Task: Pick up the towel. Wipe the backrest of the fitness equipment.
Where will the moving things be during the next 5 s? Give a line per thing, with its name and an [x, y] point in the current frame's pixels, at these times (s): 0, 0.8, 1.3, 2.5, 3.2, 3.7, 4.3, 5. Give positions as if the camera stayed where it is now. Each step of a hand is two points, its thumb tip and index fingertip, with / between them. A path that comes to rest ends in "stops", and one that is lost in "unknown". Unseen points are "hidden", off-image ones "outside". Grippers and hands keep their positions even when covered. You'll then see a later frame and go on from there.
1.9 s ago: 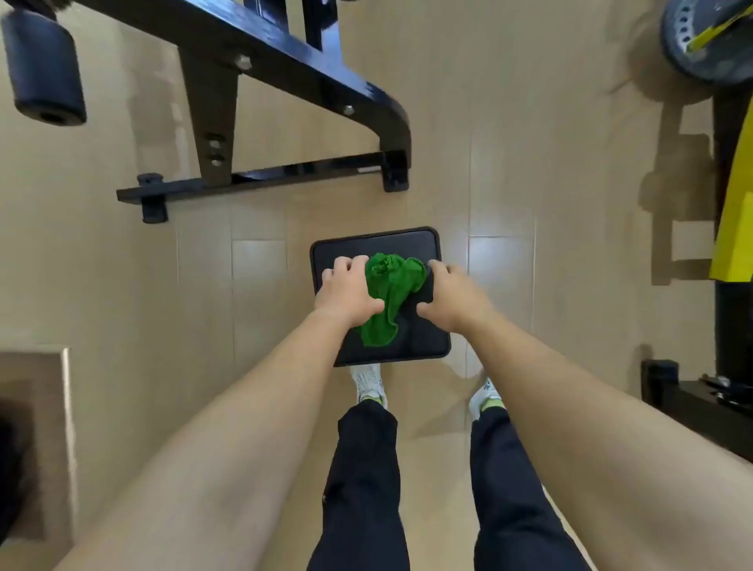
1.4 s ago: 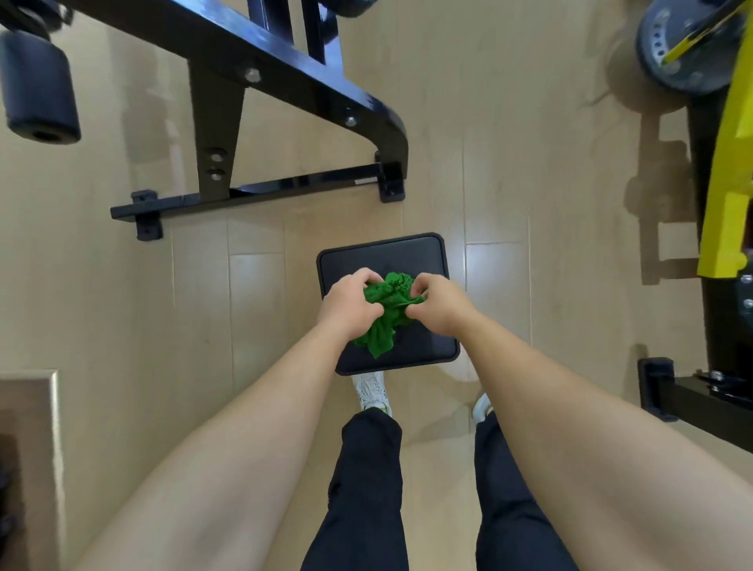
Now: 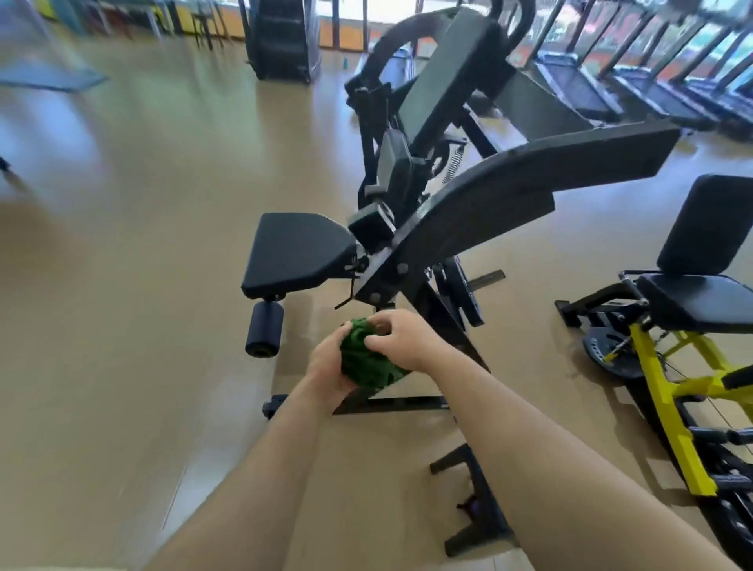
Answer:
green towel: [368, 359] [315, 150] [360, 127] [449, 30] [472, 13] [476, 20] [470, 39] [447, 74]
left hand: [347, 327]/[369, 333] [301, 127]/[324, 137] [349, 111]/[359, 117] [444, 28]/[443, 21] [465, 5]/[474, 2] [470, 19]/[482, 8] [462, 51]/[473, 31] [443, 84]/[452, 69]
right hand: [366, 339]/[363, 323] [337, 119]/[348, 117] [403, 96]/[417, 96] [486, 21]/[493, 22] [479, 17]/[499, 7] [479, 17]/[498, 11] [481, 18]/[496, 14] [482, 23]/[494, 20]

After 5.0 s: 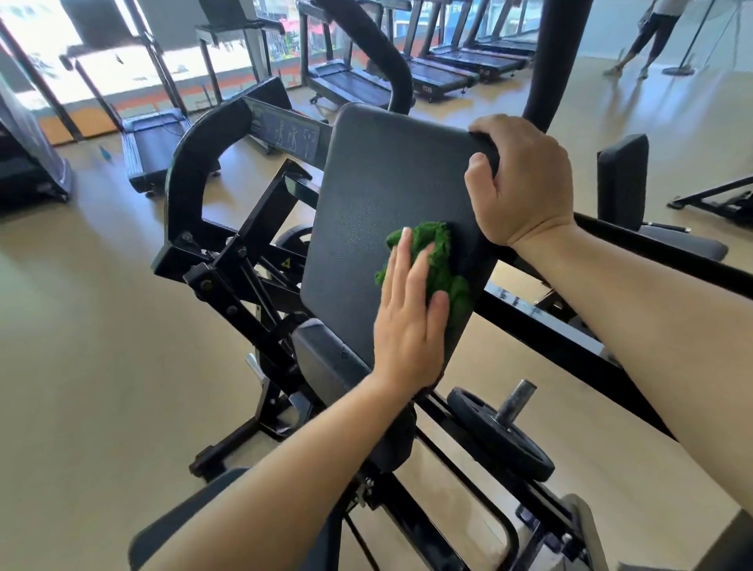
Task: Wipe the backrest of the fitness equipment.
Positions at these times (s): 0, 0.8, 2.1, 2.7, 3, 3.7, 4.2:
green towel: [431, 261] [390, 300] [473, 145] [436, 224] [440, 223] [432, 320] [405, 354]
left hand: [439, 288]/[432, 246] [397, 311]/[383, 273] [463, 121]/[487, 126] [458, 290]/[458, 233] [465, 272]/[468, 213] [448, 360]/[472, 330] [395, 398]/[408, 363]
right hand: [479, 149]/[474, 126] [428, 205]/[419, 173] [457, 187]/[508, 115] [451, 280]/[479, 219] [463, 267]/[492, 204] [443, 387]/[464, 336] [438, 382]/[440, 387]

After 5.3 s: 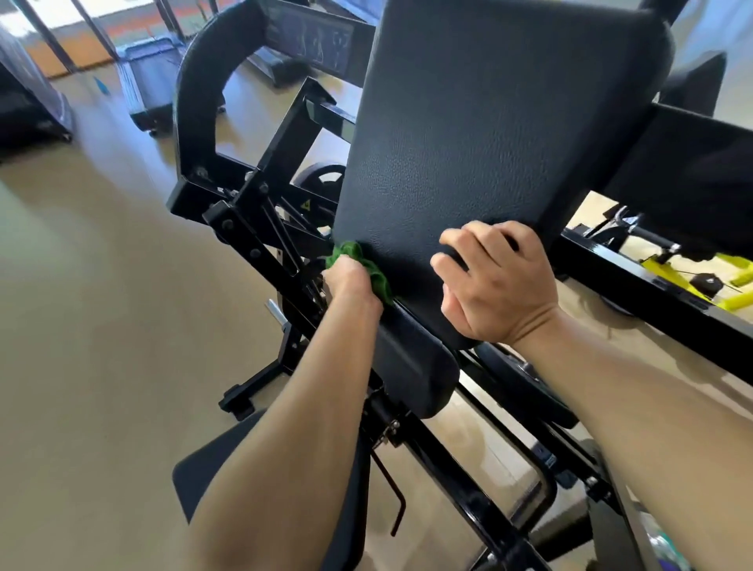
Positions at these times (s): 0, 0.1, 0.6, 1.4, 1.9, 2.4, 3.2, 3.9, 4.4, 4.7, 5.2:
green towel: [365, 266] [393, 292] [393, 298] [380, 243] [354, 262] [519, 186] [454, 273] [350, 404] [348, 294] [323, 267] [385, 331]
left hand: [356, 253]/[361, 251] [379, 273]/[390, 273] [368, 275]/[378, 265] [405, 266]/[404, 250] [377, 268]/[351, 261] [548, 275]/[549, 234] [468, 311]/[456, 313] [332, 377]/[346, 362] [302, 354]/[314, 339] [295, 347]/[305, 332] [324, 378]/[334, 370]
right hand: [452, 272]/[450, 256] [452, 273]/[451, 257] [451, 270]/[451, 258] [450, 272]/[451, 257] [453, 271]/[451, 257] [593, 333]/[603, 313] [565, 328]/[551, 323] [339, 369]/[339, 343] [352, 322]/[345, 294] [330, 289]/[323, 279] [381, 374]/[388, 369]

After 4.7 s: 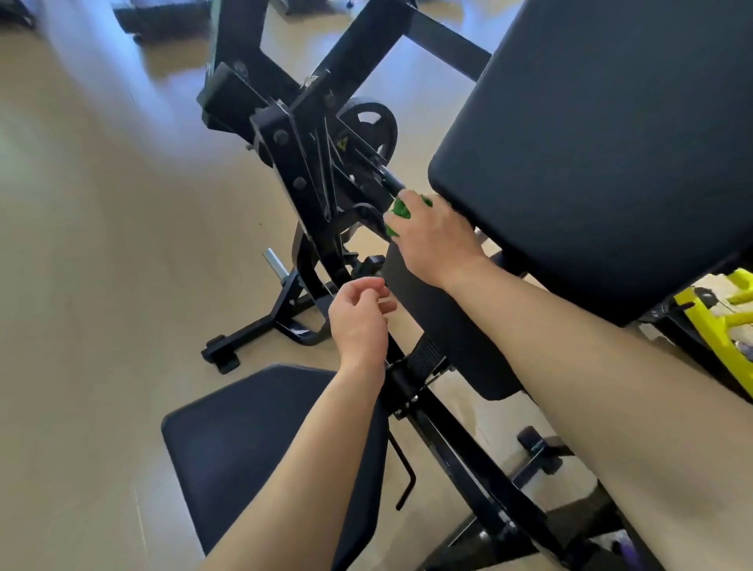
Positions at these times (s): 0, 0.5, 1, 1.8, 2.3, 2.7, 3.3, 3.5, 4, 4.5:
green towel: [404, 210] [465, 297] [476, 363] [410, 212] [381, 280] [430, 234] [551, 358] [520, 402] [499, 416] [466, 396]
left hand: [366, 300]/[383, 284] [396, 342]/[412, 335] [371, 359]/[387, 346] [324, 303]/[335, 290] [317, 291]/[335, 281] [356, 301]/[379, 292] [489, 387]/[525, 366] [484, 415]/[515, 397] [468, 397]/[474, 403] [432, 371]/[451, 371]
right hand: [409, 237]/[400, 224] [457, 346]/[459, 341] [481, 414]/[481, 405] [373, 248]/[381, 241] [365, 254]/[378, 250] [440, 273]/[443, 229] [549, 379]/[588, 342] [523, 407]/[520, 380] [520, 416]/[499, 394] [493, 418]/[488, 401]

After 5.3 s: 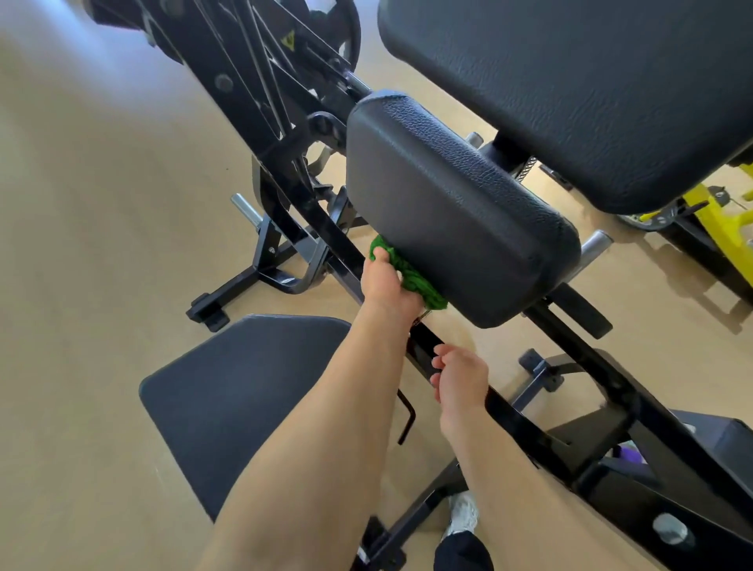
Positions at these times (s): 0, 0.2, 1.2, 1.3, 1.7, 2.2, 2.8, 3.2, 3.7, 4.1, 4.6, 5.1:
green towel: [409, 276] [383, 247] [357, 90] [372, 59] [364, 88] [519, 227] [351, 182] [445, 317] [514, 238] [550, 252] [517, 326] [549, 307]
left hand: [386, 251]/[396, 244] [363, 217]/[369, 209] [349, 101]/[373, 87] [369, 77]/[392, 65] [369, 103]/[373, 87] [521, 275]/[529, 255] [356, 179]/[354, 168] [425, 276]/[432, 286] [531, 235]/[522, 252] [530, 275]/[540, 280] [504, 353]/[505, 362] [516, 348]/[523, 353]
right hand: [449, 367]/[431, 350] [423, 348]/[402, 335] [411, 307]/[387, 314] [410, 310]/[385, 317] [417, 309]/[391, 318] [472, 345]/[456, 342] [470, 338]/[439, 336] [511, 352]/[492, 343] [602, 314]/[625, 290] [588, 347]/[586, 321] [559, 341]/[563, 334] [544, 343]/[530, 323]

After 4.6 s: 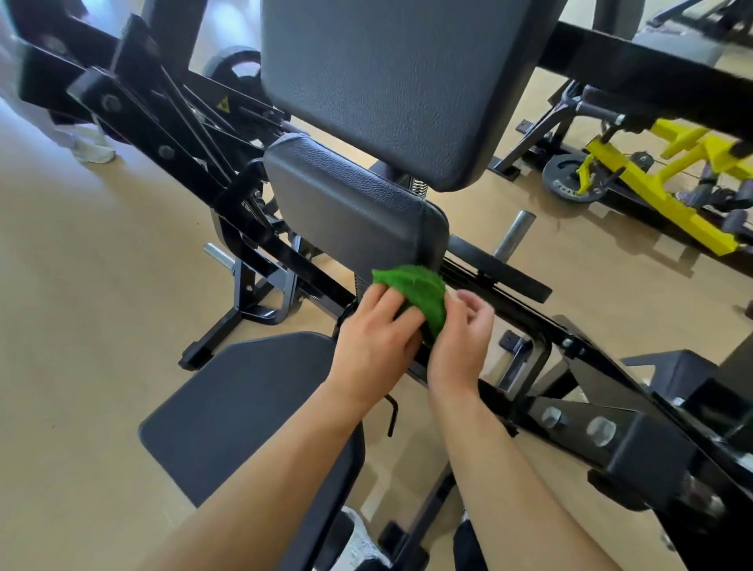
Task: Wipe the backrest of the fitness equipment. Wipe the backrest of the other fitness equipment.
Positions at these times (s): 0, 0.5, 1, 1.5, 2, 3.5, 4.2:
green towel: [416, 291] [454, 275] [397, 348] [401, 443] outside outside outside
left hand: [409, 313]/[412, 320] [436, 313]/[443, 317] [371, 353]/[393, 349] [399, 429]/[410, 404] outside/[489, 560] outside outside
right hand: [449, 295]/[456, 291] [458, 305]/[443, 291] [415, 350]/[401, 346] [416, 398]/[405, 357] outside outside outside

